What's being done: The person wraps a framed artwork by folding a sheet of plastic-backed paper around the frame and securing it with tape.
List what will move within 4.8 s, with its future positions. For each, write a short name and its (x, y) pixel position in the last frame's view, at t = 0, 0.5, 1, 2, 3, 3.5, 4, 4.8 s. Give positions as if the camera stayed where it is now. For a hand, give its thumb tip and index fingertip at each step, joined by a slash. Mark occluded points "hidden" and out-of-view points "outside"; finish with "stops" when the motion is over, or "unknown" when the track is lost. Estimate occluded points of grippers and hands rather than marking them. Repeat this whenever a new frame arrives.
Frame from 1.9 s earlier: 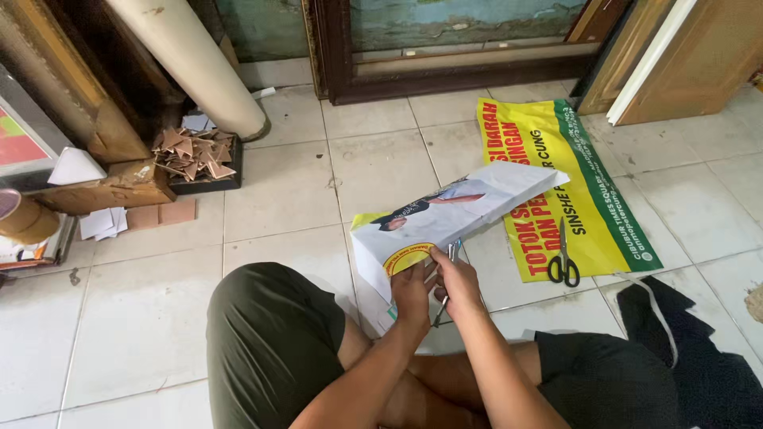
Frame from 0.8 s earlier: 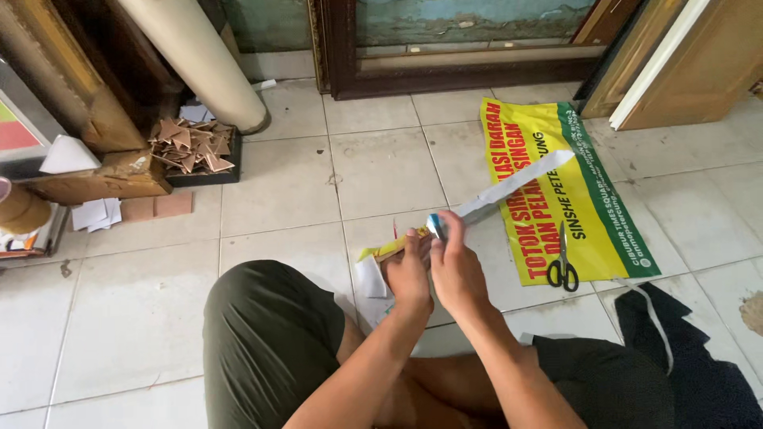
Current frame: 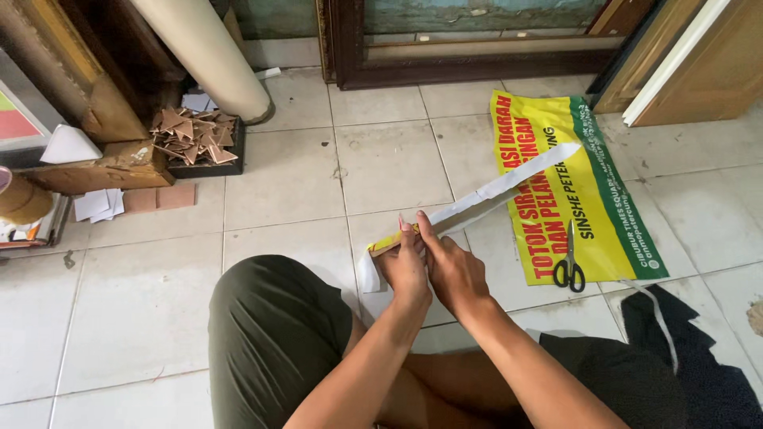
wooden frame covered with printed sheet: (465, 212) (470, 215) (480, 203) (494, 205) (500, 200) (535, 220) (483, 233) (367, 210)
silver and blue stapler: (440, 244) (456, 258) (468, 247) (436, 238) (444, 231) (519, 263) (537, 220) (525, 251)
left hand: (407, 220)/(415, 227) (423, 223)/(422, 237) (425, 248)/(412, 229) (425, 252)/(418, 258) (428, 260)/(412, 251) (490, 317)/(482, 297) (420, 223)/(431, 225) (393, 225)/(391, 220)
right hand: (430, 251)/(419, 217) (456, 211)/(453, 228) (463, 192)/(470, 206) (431, 255)/(436, 225) (442, 247)/(435, 213) (498, 239)/(529, 233) (538, 227)/(530, 244) (494, 251)/(512, 241)

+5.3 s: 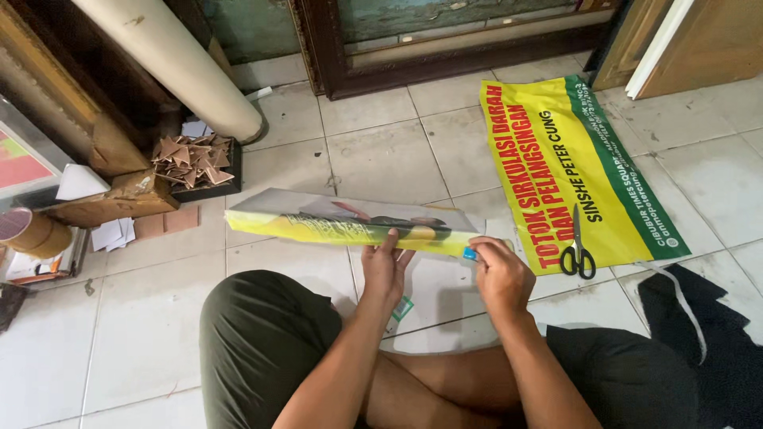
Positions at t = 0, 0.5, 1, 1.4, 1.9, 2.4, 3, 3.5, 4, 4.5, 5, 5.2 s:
wooden frame covered with printed sheet: (355, 223) (379, 240) (390, 244) (395, 244) (386, 238) (381, 241) (363, 248) (375, 225) (375, 224) (371, 228) (364, 237) (362, 240)
silver and blue stapler: (472, 255) (460, 271) (460, 305) (491, 286) (467, 273) (460, 275) (462, 282) (433, 212) (450, 238) (467, 264) (485, 291) (476, 296)
left hand: (395, 230)/(386, 227) (417, 238)/(415, 238) (396, 243)/(401, 242) (403, 230)/(410, 243) (405, 230)/(414, 238) (432, 253)/(427, 239) (427, 234)/(426, 231) (422, 202)/(435, 218) (421, 204)/(433, 217) (416, 214)/(426, 221) (419, 228)/(414, 229) (425, 234)/(410, 230)
right hand: (481, 255)/(471, 250) (444, 241)/(448, 248) (491, 271)/(475, 280) (517, 256)/(510, 267) (457, 239)/(461, 257) (442, 246)/(449, 265) (447, 245)/(454, 261) (441, 225)/(435, 198) (437, 227)/(427, 198) (439, 232)/(422, 207) (490, 254)/(490, 263) (475, 244)/(476, 255)

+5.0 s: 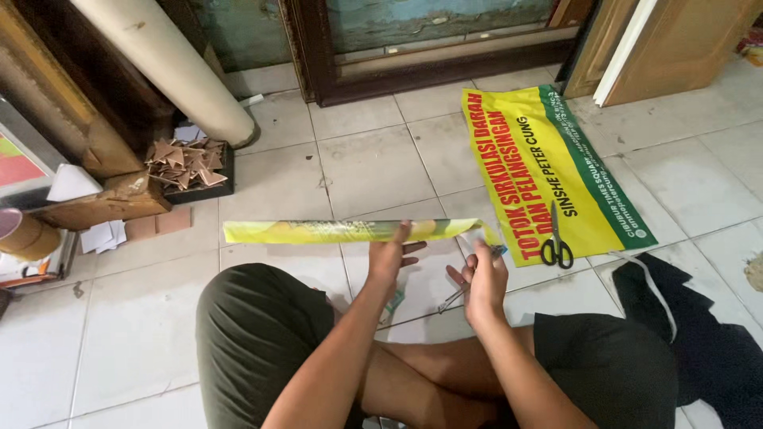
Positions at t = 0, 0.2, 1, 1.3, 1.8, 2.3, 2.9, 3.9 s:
wooden frame covered with printed sheet: (358, 231) (356, 233) (351, 229) (356, 230) (356, 231) (355, 216) (346, 207) (352, 205)
silver and blue stapler: (472, 276) (464, 281) (455, 283) (439, 288) (438, 287) (443, 297) (441, 240) hidden
left hand: (410, 221)/(404, 223) (415, 226)/(401, 224) (401, 225)/(396, 231) (403, 236)/(404, 227) (438, 245)/(442, 249) (444, 261)/(445, 251) (434, 210)/(433, 222) (429, 202)/(428, 214)
right hand: (475, 242)/(477, 251) (462, 232)/(463, 244) (473, 230)/(466, 244) (458, 238)/(463, 245) (444, 236)/(446, 252) (449, 241)/(450, 263) (438, 253)/(447, 235) (455, 237)/(432, 202)

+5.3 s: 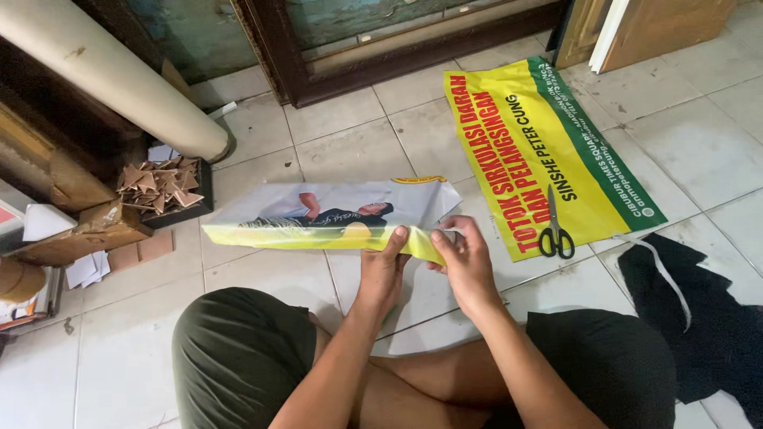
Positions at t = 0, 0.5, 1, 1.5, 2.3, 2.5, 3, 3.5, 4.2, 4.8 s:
wooden frame covered with printed sheet: (334, 217) (330, 220) (327, 221) (327, 219) (333, 220) (330, 218) (333, 211) (328, 200) (329, 198) (332, 193)
left hand: (404, 223)/(398, 220) (410, 230)/(403, 232) (414, 229)/(408, 233) (411, 227)/(402, 228) (402, 228)/(414, 219) (405, 230)/(424, 225) (407, 219)/(417, 235) (429, 245)/(410, 218) (423, 232)/(428, 219) (424, 235)/(428, 232)
right hand: (436, 234)/(443, 223) (430, 241)/(432, 232) (440, 240)/(438, 231) (440, 235)/(467, 227) (447, 251)/(444, 235) (431, 252)/(440, 237) (438, 242)/(435, 229) (433, 266)/(441, 226) (428, 248)/(446, 211) (432, 237)/(431, 220)

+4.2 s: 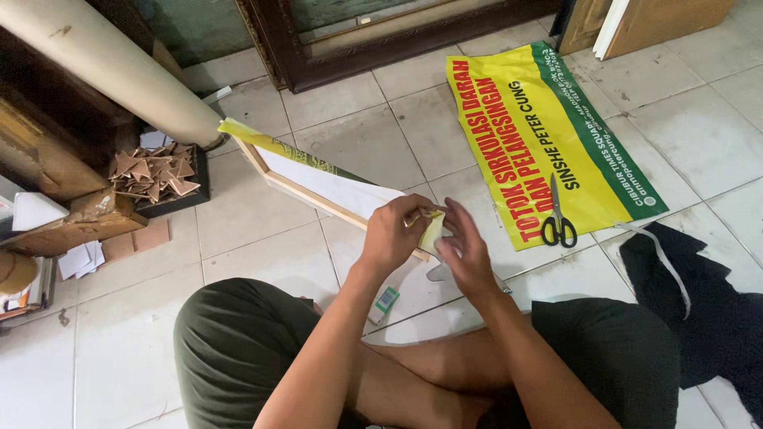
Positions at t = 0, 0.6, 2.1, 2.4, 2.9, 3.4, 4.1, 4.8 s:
wooden frame covered with printed sheet: (331, 187) (334, 182) (330, 181) (331, 180) (328, 180) (311, 213) (321, 199) (316, 199)
silver and blue stapler: (504, 287) hidden (475, 214) (464, 203) (451, 233) (446, 228) (468, 241) (434, 219)
left hand: (428, 222)/(432, 209) (428, 225)/(433, 222) (432, 228)/(415, 225) (430, 227)/(400, 232) (426, 216)/(427, 228) (439, 231)/(434, 223) (432, 226)/(433, 229) (430, 226)/(430, 232)
right hand: (433, 238)/(451, 201) (437, 228)/(435, 210) (471, 218)/(478, 208) (463, 207)/(459, 227) (430, 209)/(434, 220) (409, 214)/(423, 225) (451, 213)/(453, 205) (444, 225)/(423, 204)

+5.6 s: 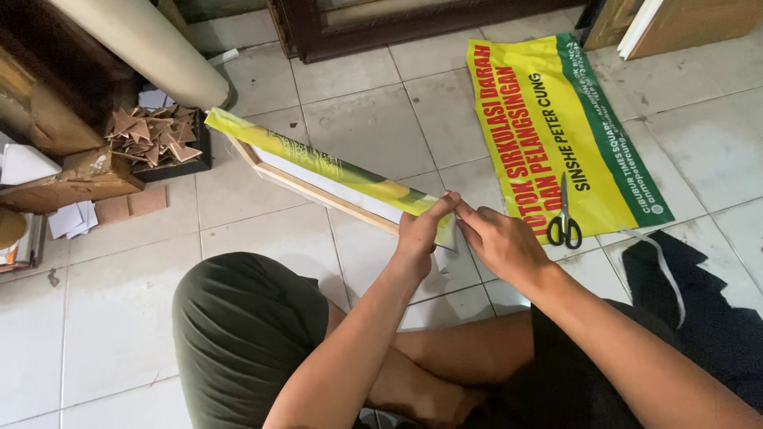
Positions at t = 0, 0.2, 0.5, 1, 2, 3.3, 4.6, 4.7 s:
wooden frame covered with printed sheet: (328, 176) (327, 176) (326, 174) (326, 187) (369, 189) (386, 161) (329, 192) (327, 189)
silver and blue stapler: hidden hidden hidden (500, 237) (526, 267) stops
left hand: (459, 196)/(443, 204) (459, 198)/(443, 201) (453, 197)/(437, 198) (438, 212)/(425, 214) (353, 188)/(342, 196) (419, 231)/(391, 182) (424, 206)/(405, 203) (422, 205)/(404, 202)
right hand: (463, 225)/(449, 203) (460, 226)/(450, 208) (467, 229)/(448, 206) (487, 232)/(500, 208) (483, 214)/(472, 213) (428, 216)/(443, 192) (453, 249)/(458, 245) (469, 243)/(479, 224)

